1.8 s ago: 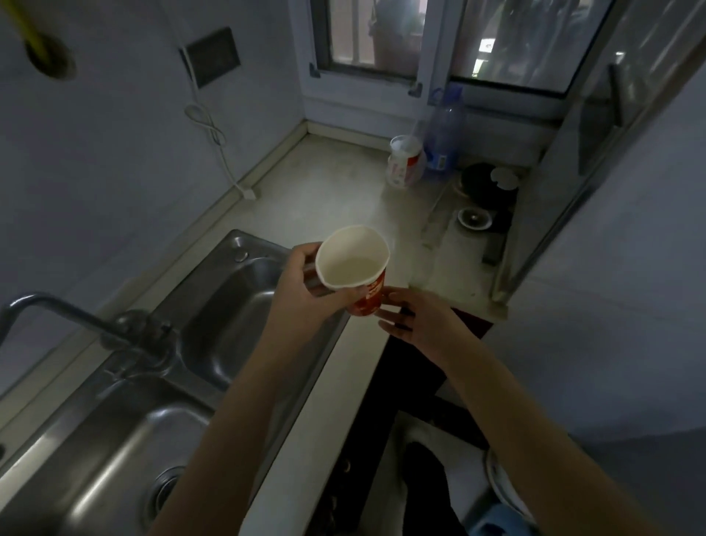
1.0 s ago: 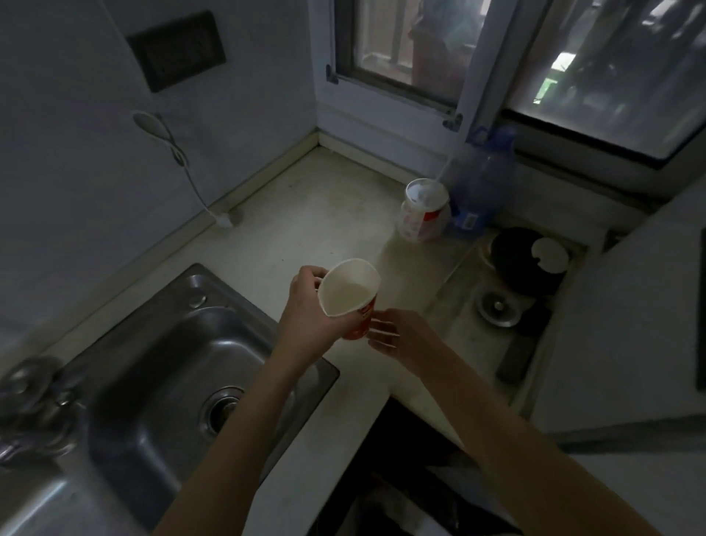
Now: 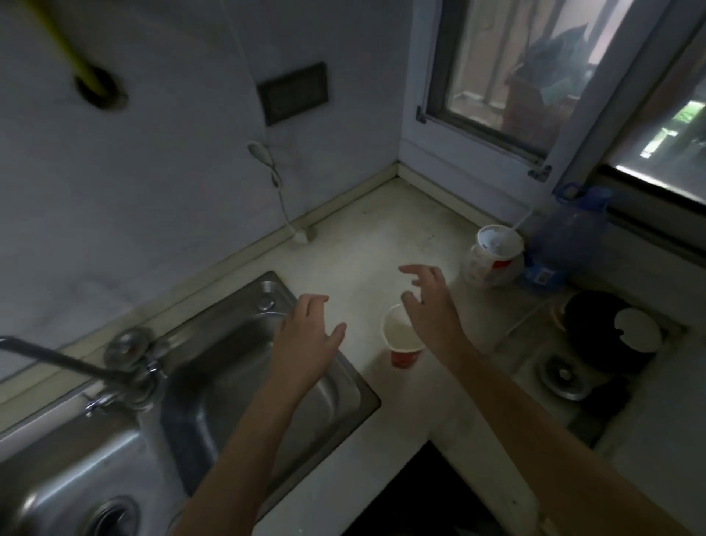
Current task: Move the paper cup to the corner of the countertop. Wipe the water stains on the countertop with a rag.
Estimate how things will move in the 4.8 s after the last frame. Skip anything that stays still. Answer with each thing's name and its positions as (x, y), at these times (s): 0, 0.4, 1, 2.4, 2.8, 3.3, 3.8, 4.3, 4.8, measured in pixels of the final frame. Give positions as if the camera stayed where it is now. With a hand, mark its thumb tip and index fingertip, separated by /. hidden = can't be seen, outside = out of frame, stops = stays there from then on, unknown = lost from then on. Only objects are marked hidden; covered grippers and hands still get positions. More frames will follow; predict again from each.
left hand: (344, 321)/(329, 296) (194, 384)/(169, 360) outside unknown
right hand: (406, 293)/(401, 269) (245, 368)/(225, 327) outside unknown

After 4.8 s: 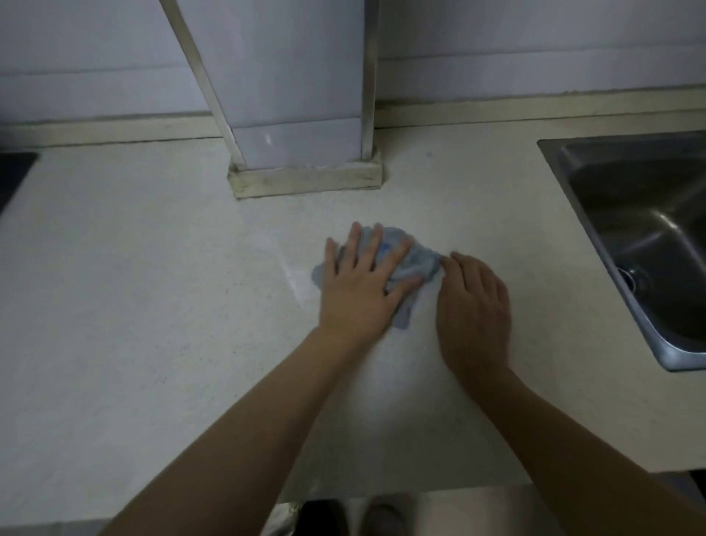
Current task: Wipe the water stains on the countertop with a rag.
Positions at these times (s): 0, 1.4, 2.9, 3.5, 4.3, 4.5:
blue rag: (381, 269) (348, 371) (257, 336) (203, 304) (88, 360) (27, 314)
left hand: (414, 277)/(404, 236) (372, 418)/(385, 370) (290, 359)/(287, 317) (225, 322)/(229, 284) (74, 394)/(107, 353) (39, 335)/(26, 288)
right hand: (443, 292)/(455, 266) (453, 345)/(460, 318) (404, 333)/(401, 302) (241, 312)/(242, 273) (190, 300)/(211, 272) (191, 300)/(212, 272)

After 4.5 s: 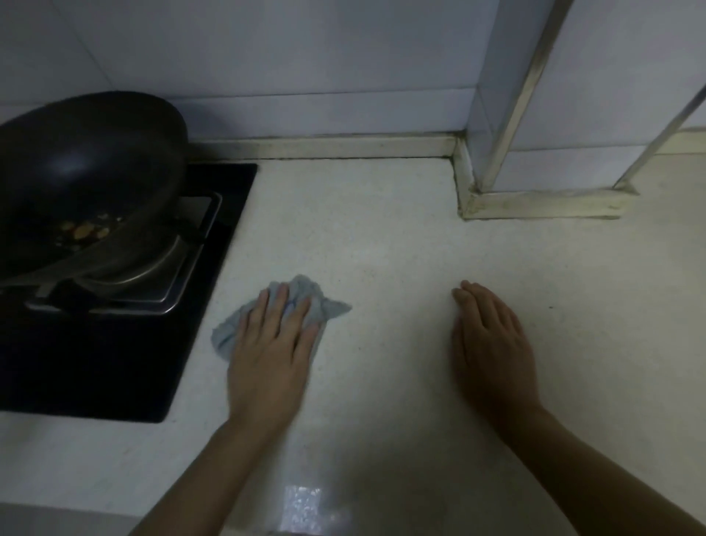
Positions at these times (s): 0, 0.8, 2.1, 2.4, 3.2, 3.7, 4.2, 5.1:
blue rag: (278, 316) (353, 415) (354, 359) (357, 258) (355, 273) (354, 258) (367, 245) (341, 175)
left hand: (301, 339)/(304, 293) (402, 445)/(397, 392) (383, 392)/(385, 357) (388, 273)/(383, 252) (376, 300)/(383, 270) (376, 283)/(385, 252) (386, 271)/(399, 239) (361, 185)/(368, 165)
right hand: (464, 322)/(467, 293) (427, 399)/(428, 362) (447, 304)/(443, 280) (443, 281)/(446, 260) (432, 238)/(431, 217) (431, 243)/(432, 218) (425, 247)/(428, 224) (422, 183)/(427, 167)

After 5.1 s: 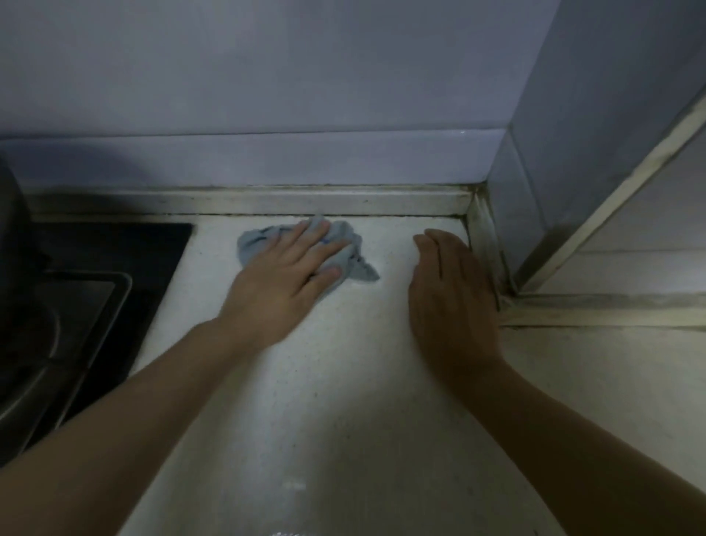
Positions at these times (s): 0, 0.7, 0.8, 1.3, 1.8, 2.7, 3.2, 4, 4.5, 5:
blue rag: (304, 252) (378, 313) (403, 334) (616, 457) outside outside outside outside outside outside
left hand: (333, 269)/(345, 235) (431, 355)/(445, 307) (446, 373)/(460, 325) (685, 530)/(691, 454) outside outside outside outside outside outside
right hand: (425, 269)/(431, 240) (444, 336)/(436, 304) (500, 365)/(491, 329) outside outside outside outside outside outside outside

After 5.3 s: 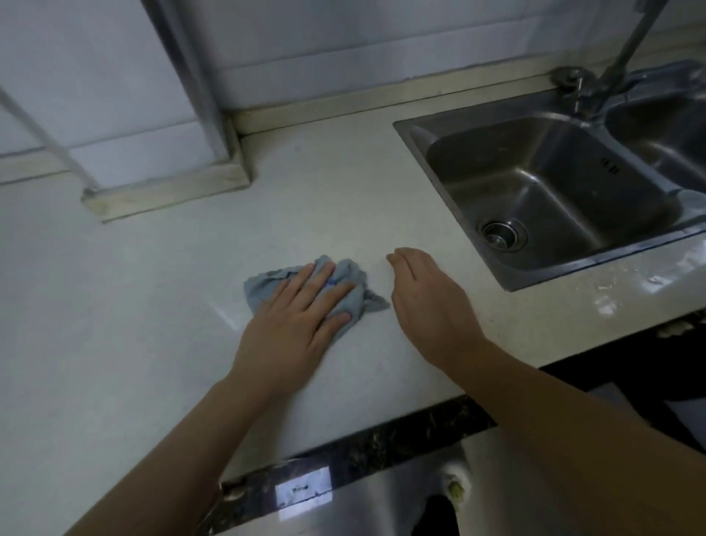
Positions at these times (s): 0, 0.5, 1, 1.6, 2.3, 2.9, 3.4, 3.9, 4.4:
blue rag: (312, 292) (371, 325) (387, 295) (453, 301) (337, 351) (168, 352) (147, 272) (138, 231) (65, 211)
left hand: (341, 313)/(346, 275) (411, 346)/(408, 309) (432, 312)/(421, 277) (502, 318)/(487, 280) (378, 371)/(377, 330) (165, 362)/(184, 333) (135, 279)/(154, 259) (136, 225)/(146, 202) (65, 247)/(61, 228)
right hand: (402, 294)/(400, 261) (453, 287)/(453, 264) (454, 291)/(453, 267) (509, 266)/(508, 240) (346, 312)/(333, 299) (192, 359)/(199, 338) (182, 293)/(177, 264) (162, 231)/(153, 202) (147, 231)/(161, 207)

